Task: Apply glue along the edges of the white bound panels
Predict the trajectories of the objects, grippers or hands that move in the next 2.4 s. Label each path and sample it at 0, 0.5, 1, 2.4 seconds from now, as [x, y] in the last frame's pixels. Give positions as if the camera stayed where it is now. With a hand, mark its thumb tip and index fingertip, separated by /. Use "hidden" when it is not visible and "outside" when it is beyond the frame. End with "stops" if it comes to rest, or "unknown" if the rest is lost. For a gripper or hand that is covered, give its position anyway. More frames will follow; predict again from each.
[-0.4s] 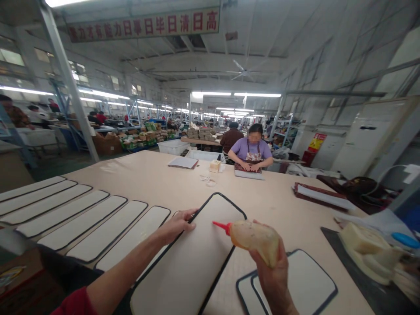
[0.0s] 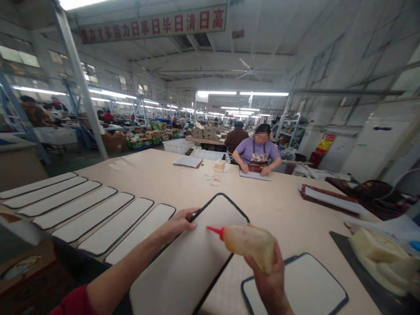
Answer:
glue bottle with red nozzle: [248, 242] [232, 263] [247, 235] [240, 254]
white panel with dark binding: [190, 258] [177, 252] [175, 253] [189, 243]
left hand: [197, 229]/[207, 212] [183, 225]/[194, 209] [177, 224]/[192, 210] [196, 218]/[198, 206]
right hand: [243, 256]/[258, 235] [234, 262]/[247, 240] [238, 243]/[256, 230] [244, 254]/[253, 233]

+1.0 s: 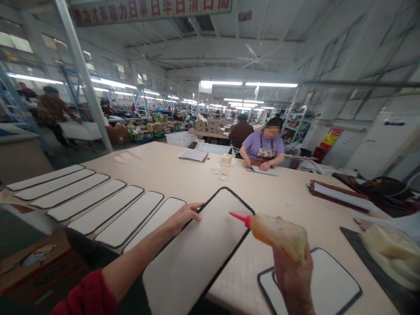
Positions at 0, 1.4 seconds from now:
glue bottle with red nozzle: [278, 234] [270, 253]
white panel with dark binding: [199, 249] [210, 239]
left hand: [199, 221]/[210, 206] [216, 215]/[214, 201]
right hand: [270, 243]/[284, 229] [278, 254]/[280, 231]

